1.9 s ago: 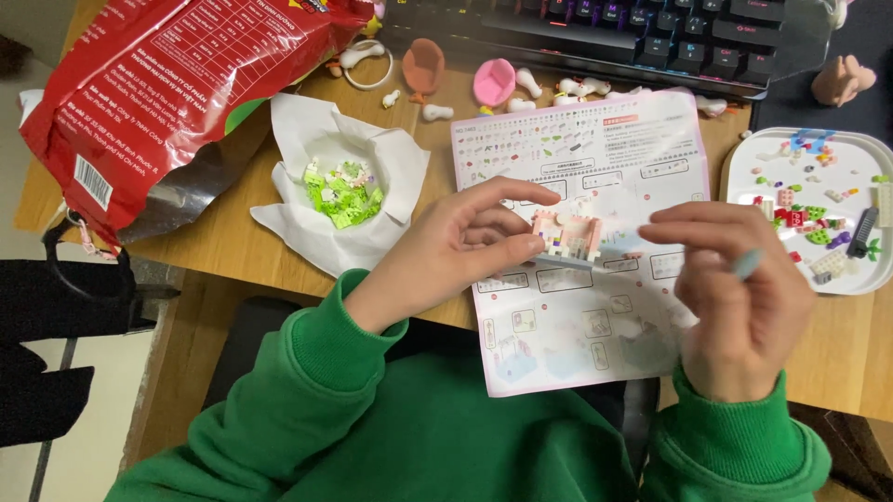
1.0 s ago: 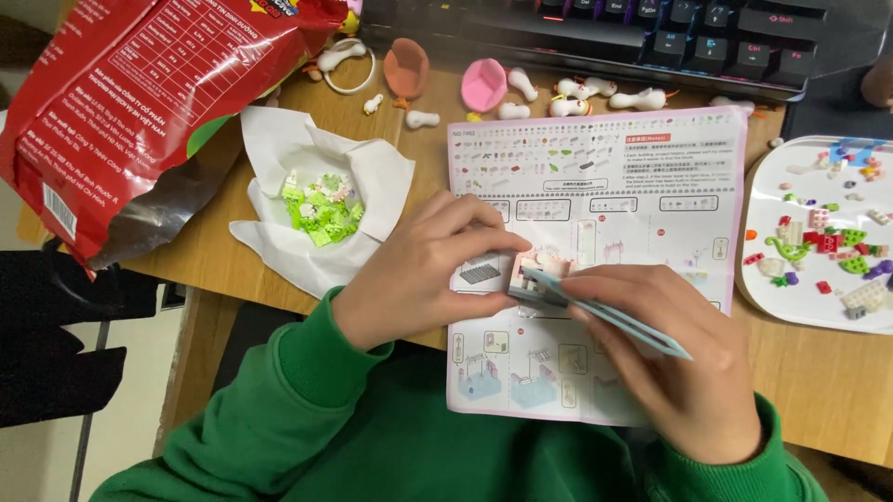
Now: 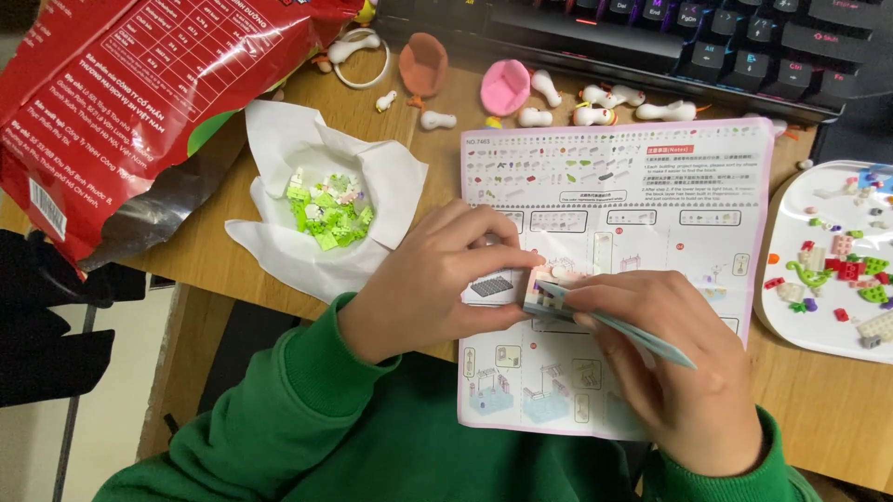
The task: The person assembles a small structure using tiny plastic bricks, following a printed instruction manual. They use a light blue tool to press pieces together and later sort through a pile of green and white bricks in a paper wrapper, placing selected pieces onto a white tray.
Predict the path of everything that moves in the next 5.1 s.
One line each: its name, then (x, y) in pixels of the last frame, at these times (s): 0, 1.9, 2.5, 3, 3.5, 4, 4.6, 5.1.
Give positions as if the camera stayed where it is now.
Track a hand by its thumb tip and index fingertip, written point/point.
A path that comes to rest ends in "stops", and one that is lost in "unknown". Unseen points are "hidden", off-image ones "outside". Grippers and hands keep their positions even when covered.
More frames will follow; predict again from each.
small pink and white brick model: (555, 290) (528, 302) (534, 296) (542, 294) (543, 289) (541, 281) (545, 283) (541, 277)
light blue tweezer tool: (625, 329) outside stops
left hand: (524, 305)/(534, 263) (525, 309)/(528, 287) (558, 329)/(559, 268) (520, 302)/(539, 273) (526, 297)/(540, 273) (527, 302)/(540, 256) (527, 297)/(540, 253) (521, 289)/(537, 242)
right hand: (599, 318)/(576, 298) outside/(852, 412) (564, 317)/(578, 281) (676, 354)/(676, 321) (671, 355)/(662, 340) (665, 325)/(670, 296) (670, 323)/(673, 313) (675, 319)/(673, 314)

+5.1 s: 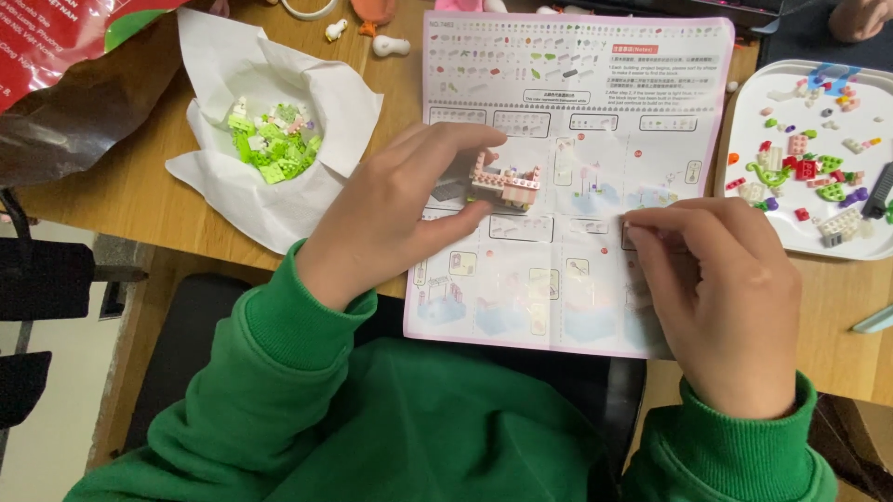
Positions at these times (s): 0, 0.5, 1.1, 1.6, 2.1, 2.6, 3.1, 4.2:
small pink and white brick model: (504, 184) (505, 182) (540, 193) (568, 204) (566, 209) (563, 212) (563, 214) (573, 224)
tiny pink brick: (627, 223) (660, 215) (633, 216) (616, 229) (590, 222) hidden hidden hidden
left hand: (485, 204)/(497, 142) (489, 202)/(499, 146) (521, 218)/(533, 159) (517, 194)/(563, 173) (526, 203)/(572, 174) (537, 219)/(581, 174) (538, 221)/(582, 175) (543, 233)/(559, 190)
right hand: (644, 226)/(642, 222) (660, 218)/(674, 213) (642, 225)/(649, 210) (634, 236)/(628, 222) (615, 226)/(602, 209) (609, 237)/(595, 223) (607, 234)/(603, 223) (623, 294)/(663, 203)

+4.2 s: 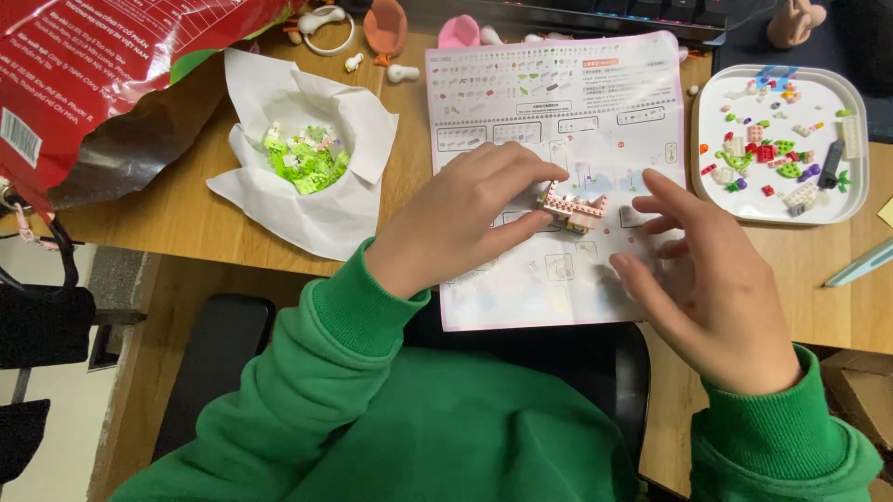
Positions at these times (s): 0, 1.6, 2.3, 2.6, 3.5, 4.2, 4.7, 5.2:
small pink and white brick model: (572, 209) (575, 181) (568, 174) (568, 174) (568, 174) (560, 172) (550, 161) (534, 139)
printed instruction sheet: (561, 181) (545, 178) (540, 167) (540, 167) stops
left hand: (547, 218)/(558, 179) (542, 187)/(550, 130) (535, 275)/(535, 136) (530, 272)/(536, 138) (534, 221)/(542, 158) (543, 194)/(534, 155) (536, 186)/(525, 145) (523, 169)/(508, 125)
right hand: (622, 265)/(647, 182) (635, 293)/(637, 256) unknown

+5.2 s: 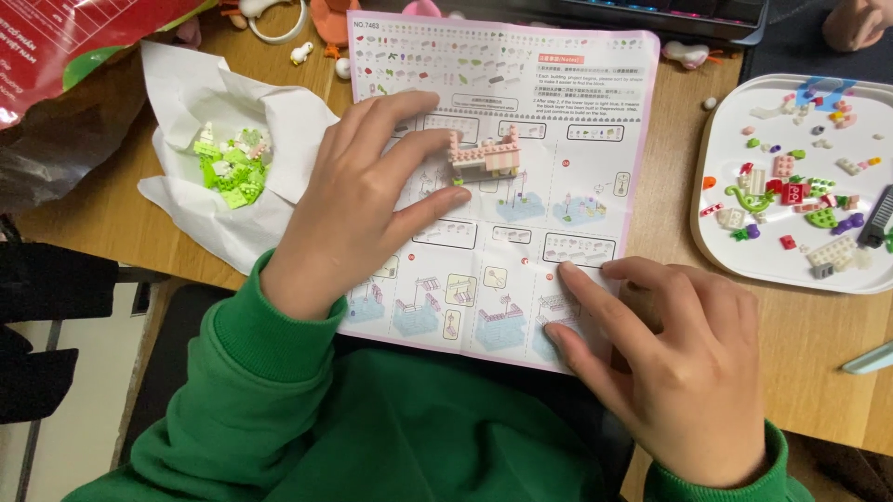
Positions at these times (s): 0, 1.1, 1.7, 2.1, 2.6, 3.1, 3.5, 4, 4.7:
printed instruction sheet: (488, 192) (488, 192) (473, 196) stops
left hand: (464, 192)/(449, 139) (465, 341)/(487, 287) (445, 335)/(460, 276) (423, 338)/(438, 275) (291, 246)/(286, 170) (498, 343)/(507, 301) (510, 323)/(531, 272) (516, 315)/(555, 256) (517, 314)/(549, 265)
right hand: (556, 319)/(571, 269) (571, 366)/(574, 297) (557, 375)/(562, 286) (578, 372)/(581, 293) (661, 329)/(645, 305) (752, 282)/(771, 261) (698, 296)/(703, 265) (674, 318)/(668, 269) (741, 298)/(749, 284)

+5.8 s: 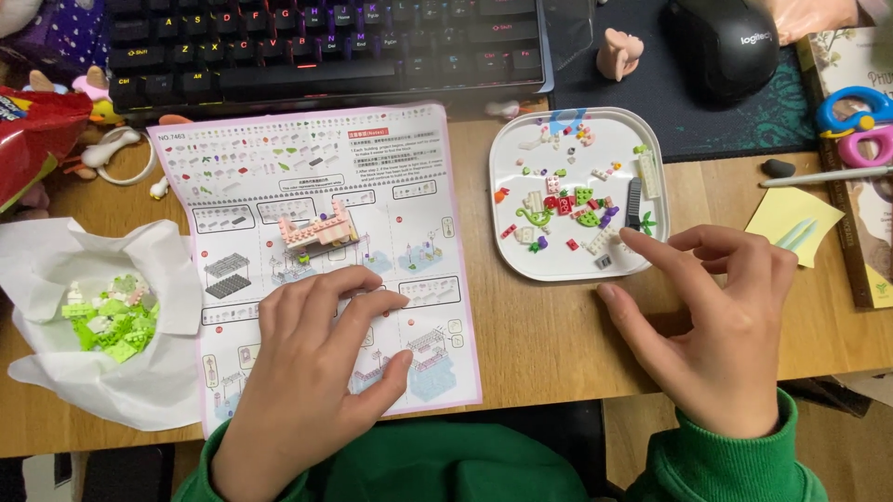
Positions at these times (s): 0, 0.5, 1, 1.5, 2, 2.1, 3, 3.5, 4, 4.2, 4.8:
white paper wrapper of green and white bricks: (109, 318) (109, 318) (109, 318) (109, 318) (109, 318) (109, 318) (107, 321) (104, 327) (102, 313) (94, 318) (36, 370)
left hand: (405, 353)/(397, 308) (410, 353)/(399, 308) (393, 360)/(386, 330) (28, 469)/outside (112, 370)/outside (115, 369)/outside (178, 362)/outside (182, 355)/outside (184, 342)/outside (179, 344)/outside (115, 396)/outside
right hand: (609, 280)/(627, 236) (581, 295)/(627, 223) (603, 287)/(637, 244) (454, 351)/(449, 342) (613, 272)/(610, 273) (629, 260)/(624, 258) (690, 202)/(685, 178) (672, 178)/(664, 163) (717, 236)/(707, 218) (692, 250)/(686, 236) (638, 286)/(636, 272)

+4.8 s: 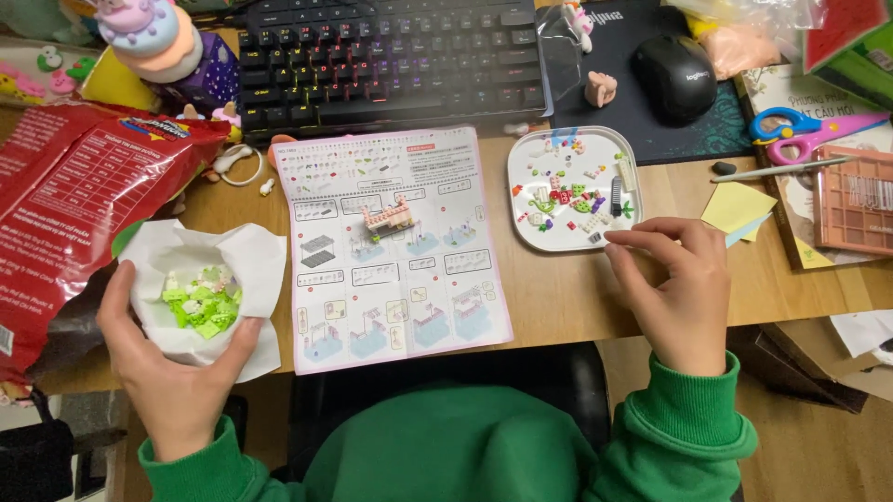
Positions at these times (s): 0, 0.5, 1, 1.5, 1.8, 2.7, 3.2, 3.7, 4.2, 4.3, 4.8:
white paper wrapper of green and white bricks: (204, 298) (189, 336) (225, 333) (286, 319) (307, 314) (265, 328) (293, 313) (341, 312) (350, 321) stops
left hand: (250, 321)/(122, 271) (240, 377)/(96, 303) (271, 393)/(141, 291) (321, 381)/(216, 273) (337, 376)/(249, 270) (189, 388)/(156, 284) (231, 310)/(281, 269) (274, 313)/(312, 267) (304, 319)/(329, 270) stops
right hand: (614, 247)/(612, 237) (420, 394)/(410, 321) (304, 412)/(277, 336) (365, 345)/(322, 293) (387, 331)/(351, 280) (319, 344)/(316, 292) (340, 324)/(349, 263) (399, 313)/(417, 240) (356, 289)/(345, 286) (355, 291)/(346, 286) (350, 294)/(353, 291)

